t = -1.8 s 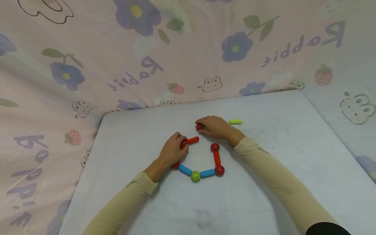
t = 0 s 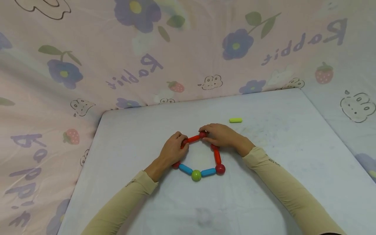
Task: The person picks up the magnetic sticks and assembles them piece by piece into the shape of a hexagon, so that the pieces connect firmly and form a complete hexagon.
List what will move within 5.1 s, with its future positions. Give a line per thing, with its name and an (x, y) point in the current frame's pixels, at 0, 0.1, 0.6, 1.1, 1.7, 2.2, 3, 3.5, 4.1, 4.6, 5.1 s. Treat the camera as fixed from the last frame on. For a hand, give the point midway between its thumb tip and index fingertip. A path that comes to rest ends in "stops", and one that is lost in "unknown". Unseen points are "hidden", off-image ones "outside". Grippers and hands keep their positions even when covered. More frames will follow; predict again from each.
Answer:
red magnetic ball: (203, 134) (203, 135) (204, 135) (201, 135) (190, 133) (189, 136) stops
yellow-green magnetic stick: (236, 120) (236, 120) (236, 120) (236, 120) (236, 120) (235, 122) (233, 124) (240, 122) (226, 123) (216, 129) (208, 131)
red, blue and green magnetic stick-and-ball assembly: (196, 176) (196, 176) (196, 176) (197, 175) (208, 169) (211, 172) stops
left hand: (189, 142) (189, 142) (189, 143) (187, 143) (183, 146) (183, 149) stops
right hand: (203, 137) (203, 137) (203, 137) (211, 143) (216, 133) (226, 125) (234, 126) (243, 124) (229, 126) (219, 132) (210, 133)

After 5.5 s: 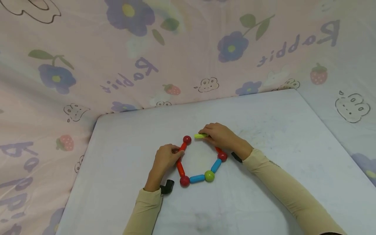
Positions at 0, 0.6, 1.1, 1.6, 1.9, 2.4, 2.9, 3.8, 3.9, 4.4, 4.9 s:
red magnetic ball: (187, 140) (189, 140) (189, 140) (195, 138) (201, 134) (204, 128) stops
yellow-green magnetic stick: (201, 136) (200, 138) (200, 139) (206, 138) (212, 135) (213, 133) (213, 133) (214, 133) (213, 133) stops
red, blue and green magnetic stick-and-ball assembly: (209, 176) (209, 176) (209, 176) (210, 176) (211, 172) (195, 163) (192, 161) (191, 158) (191, 159) (191, 165) (191, 166)
left hand: (183, 152) (184, 152) (184, 152) (186, 157) (190, 160) (177, 150) (177, 148) (175, 147) (175, 147) (179, 148) (181, 147)
right hand: (203, 138) (202, 139) (202, 140) (214, 139) (220, 137) (220, 137) (223, 140) (224, 140) (223, 140) (220, 143) (219, 143)

